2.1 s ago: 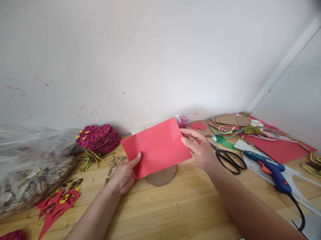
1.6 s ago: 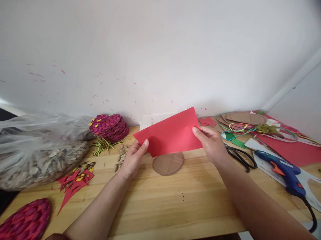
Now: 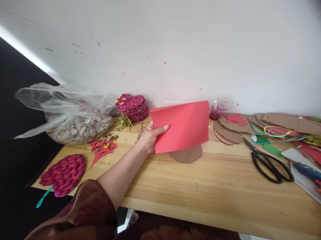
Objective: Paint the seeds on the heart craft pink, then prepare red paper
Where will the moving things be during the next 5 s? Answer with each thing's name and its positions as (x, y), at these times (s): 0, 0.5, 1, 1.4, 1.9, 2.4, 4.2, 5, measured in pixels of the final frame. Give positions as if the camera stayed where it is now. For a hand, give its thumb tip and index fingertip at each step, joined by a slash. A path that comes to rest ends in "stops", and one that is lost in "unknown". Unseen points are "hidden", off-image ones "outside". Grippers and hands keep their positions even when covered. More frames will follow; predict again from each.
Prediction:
folded red paper sheet: (181, 127) (184, 128) (182, 126) (179, 123) (180, 123) (192, 127) (193, 125) (197, 127)
cardboard heart template with yellow tape: (186, 153) (186, 153) (186, 153) (183, 152) (188, 150) (183, 147) (179, 130) (175, 129)
left hand: (171, 126)/(164, 116) (172, 130)/(166, 117) (168, 122)/(168, 121) (165, 119)/(166, 118) (166, 121)/(169, 119) (179, 133)/(184, 131) (178, 131)/(180, 122) (174, 132)/(172, 117)

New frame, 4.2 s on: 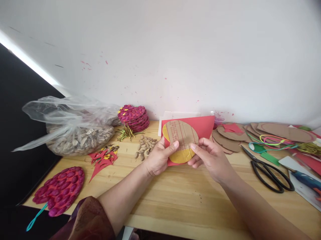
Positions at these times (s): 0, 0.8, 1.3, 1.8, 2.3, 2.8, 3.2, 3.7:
folded red paper sheet: (193, 135) (198, 137) (212, 154) (216, 150) (208, 144) (204, 150) (206, 149) (200, 145)
cardboard heart template with yellow tape: (181, 141) (177, 139) (192, 159) (190, 160) (188, 155) (185, 152) stops
left hand: (180, 142)/(180, 132) (176, 142)/(173, 128) (188, 161)/(190, 152) (189, 163)/(188, 154) (186, 156)/(185, 148) (185, 154)/(183, 145) (186, 157)/(184, 148) (186, 155)/(183, 145)
right hand: (189, 143)/(197, 148) (244, 121)/(212, 129) (261, 124)/(223, 124) (270, 123)/(235, 118) (251, 122)/(222, 121) (218, 128)/(217, 129) (222, 131)/(220, 126) (226, 127)/(230, 123)

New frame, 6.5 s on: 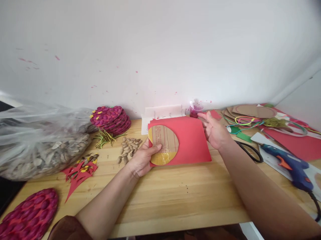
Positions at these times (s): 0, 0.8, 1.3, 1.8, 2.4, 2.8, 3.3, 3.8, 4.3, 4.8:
folded red paper sheet: (181, 141) (171, 126) (176, 130) (173, 129) (171, 132) stops
cardboard heart template with yellow tape: (164, 145) (155, 136) (160, 140) (159, 144) stops
left hand: (164, 146)/(161, 133) (155, 136)/(150, 125) (161, 140)/(156, 129) (154, 135)/(152, 130) (152, 135)/(151, 130) (153, 134)/(150, 128) stops
right hand: (205, 109)/(197, 114) (166, 145)/(165, 145) (170, 139)/(172, 130) (168, 141)/(170, 129) (164, 144)/(167, 141) (163, 145)/(163, 134) (162, 147)/(161, 142) (161, 149)/(159, 147) (159, 151)/(160, 152) (159, 151)/(160, 153)

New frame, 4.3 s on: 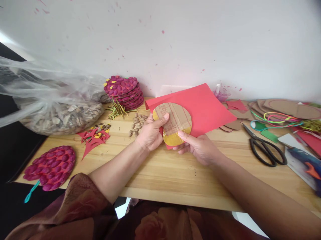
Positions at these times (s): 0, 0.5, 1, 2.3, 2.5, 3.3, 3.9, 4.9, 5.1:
folded red paper sheet: (192, 113) (192, 114) (193, 114) (196, 112) (201, 110) stops
cardboard heart template with yellow tape: (173, 123) (173, 123) (174, 124) (179, 122) (183, 119) stops
left hand: (173, 113)/(167, 105) (173, 114)/(167, 104) (174, 115)/(167, 104) (169, 105)/(175, 109) (179, 120)/(177, 116) (181, 129)/(178, 118) (177, 116)/(177, 113) stops
right hand: (176, 132)/(174, 133) (175, 132)/(173, 135) (176, 132)/(173, 135) (181, 129)/(180, 132) (185, 126)/(183, 129) (184, 126)/(181, 117) (185, 126)/(183, 117) stops

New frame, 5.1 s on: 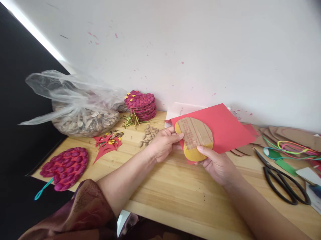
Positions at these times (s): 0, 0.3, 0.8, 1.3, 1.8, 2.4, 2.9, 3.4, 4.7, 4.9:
folded red paper sheet: (213, 130) (213, 129) (212, 131) (212, 130) (212, 130) (215, 132) (214, 131) (212, 131) (207, 131) (208, 131)
cardboard heart template with yellow tape: (195, 138) (195, 138) (195, 138) (194, 138) (194, 139) (195, 138) (195, 139) (193, 140) (191, 143) (191, 143)
left hand: (190, 135)/(187, 131) (190, 136)/(188, 132) (189, 136)/(186, 132) (191, 137)/(188, 131) (190, 134)/(187, 131) (173, 124)/(185, 129) (185, 130)/(186, 131) (189, 136)/(190, 134) (193, 138)/(193, 133) (194, 141)/(194, 135)
right hand: (197, 144)/(195, 132) (197, 145)/(195, 133) (197, 145)/(194, 133) (197, 145)/(194, 134) (197, 145)/(193, 136) (199, 145)/(194, 136) (198, 144)/(193, 134) (196, 147)/(191, 136) (195, 149)/(190, 143) (195, 148)/(189, 137)

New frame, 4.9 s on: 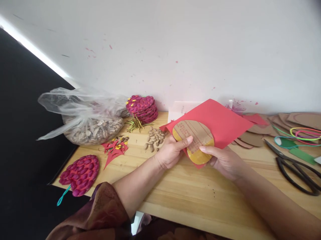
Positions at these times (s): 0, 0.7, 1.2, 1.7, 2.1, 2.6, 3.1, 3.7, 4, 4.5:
folded red paper sheet: (210, 127) (210, 127) (209, 128) (210, 128) (209, 127) (205, 124) (204, 125) (198, 121) (194, 119) (192, 118)
cardboard heart template with yellow tape: (194, 140) (193, 140) (194, 140) (194, 141) (193, 140) (192, 139) (191, 138) (187, 136) (184, 133) (183, 132)
left hand: (196, 138)/(196, 132) (198, 142)/(199, 130) (191, 131)/(195, 128) (193, 133)/(198, 129) (195, 134)/(195, 130) (190, 130)/(194, 126) (187, 128)/(193, 126) (183, 125)/(190, 122) (181, 125)/(183, 119) (179, 125)/(183, 119)
right hand: (199, 145)/(193, 134) (199, 146)/(193, 141) (198, 145)/(193, 142) (198, 146)/(193, 139) (198, 147)/(193, 140) (198, 144)/(190, 134) (197, 146)/(189, 143) (197, 141)/(192, 153) (213, 128)/(210, 133) (204, 136)/(205, 138)

